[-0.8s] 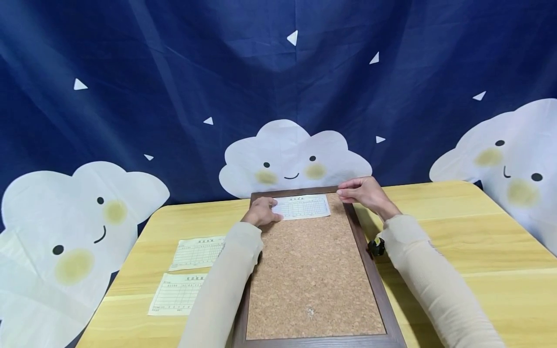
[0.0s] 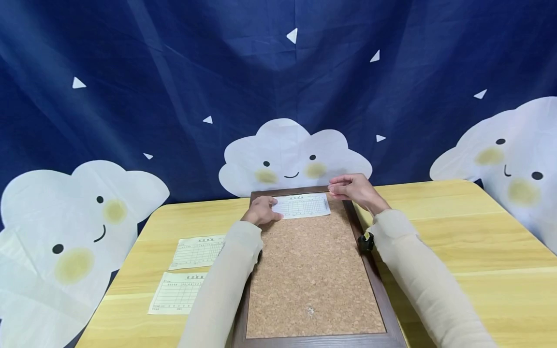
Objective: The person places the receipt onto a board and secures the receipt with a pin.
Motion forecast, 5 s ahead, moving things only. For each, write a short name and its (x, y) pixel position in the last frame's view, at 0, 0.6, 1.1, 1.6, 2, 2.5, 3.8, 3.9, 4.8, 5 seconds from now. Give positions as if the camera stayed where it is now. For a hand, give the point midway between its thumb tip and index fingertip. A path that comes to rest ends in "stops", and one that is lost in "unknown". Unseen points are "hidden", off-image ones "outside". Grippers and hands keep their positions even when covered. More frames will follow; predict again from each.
small metal thumbtack: (329, 186) (326, 184) (320, 185) (315, 185) (311, 184) (306, 186) (298, 190) stops
right hand: (330, 186) (326, 184) (320, 184) (315, 182) (311, 180) (305, 182) (297, 190) (297, 190) stops

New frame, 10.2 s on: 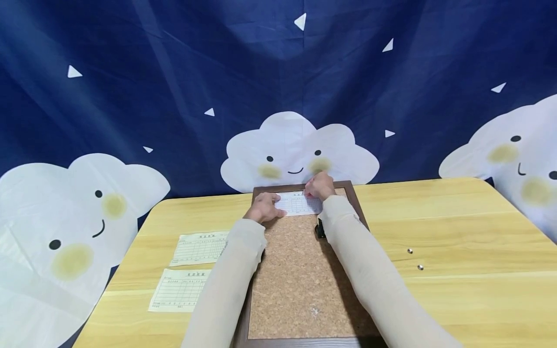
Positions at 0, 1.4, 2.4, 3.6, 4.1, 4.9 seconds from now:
left hand: (281, 205) (281, 206) (281, 204) (280, 201) (275, 205) (266, 211)
right hand: (305, 192) (306, 193) (305, 195) (313, 196) (317, 200) (324, 205)

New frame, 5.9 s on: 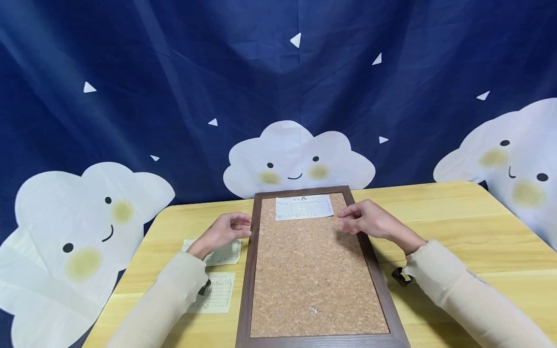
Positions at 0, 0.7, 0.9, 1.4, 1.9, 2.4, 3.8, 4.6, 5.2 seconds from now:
pale yellow paper receipt: (213, 254) (213, 254) (213, 254) (213, 254) (213, 254) (213, 254) (211, 250) (214, 244) (213, 238)
left hand: (248, 226) (235, 232) (231, 234) (219, 237) (208, 241) (198, 242) (184, 251) (187, 245) (183, 239)
right hand: (339, 221) (351, 237) (356, 242) (365, 251) stops

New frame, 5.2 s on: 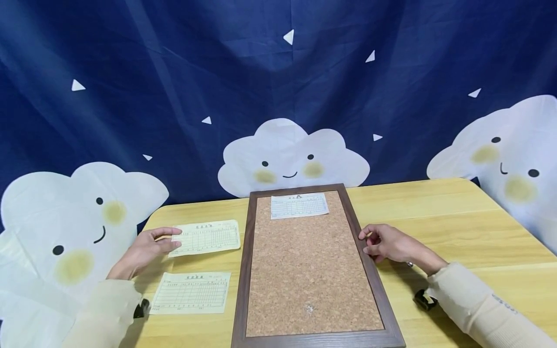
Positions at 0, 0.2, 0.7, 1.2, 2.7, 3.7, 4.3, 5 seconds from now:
pale yellow paper receipt: (205, 238) (206, 236) (211, 235) (214, 232) (226, 231) (234, 230) (241, 229) (253, 224)
left hand: (178, 240) (178, 238) (182, 236) (185, 235) (197, 234) (204, 233) (211, 233) (225, 228)
right hand: (362, 248) (362, 249) (349, 238) (332, 230) (298, 227) (275, 228) (273, 227) (286, 224)

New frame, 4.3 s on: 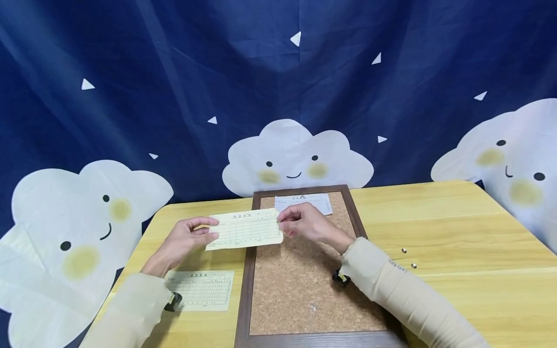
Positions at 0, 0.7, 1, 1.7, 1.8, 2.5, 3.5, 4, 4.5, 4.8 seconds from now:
pale yellow paper receipt: (245, 228) (258, 224) (263, 224) (276, 221) (278, 221) (289, 220) (299, 220) stops
left hand: (215, 232) (229, 227) (233, 226) (247, 222) (249, 222) (260, 221) (270, 222) (274, 220) stops
right hand: (277, 227) (290, 224) (295, 224) (307, 221) (309, 220) (320, 220) (329, 221) (330, 216) stops

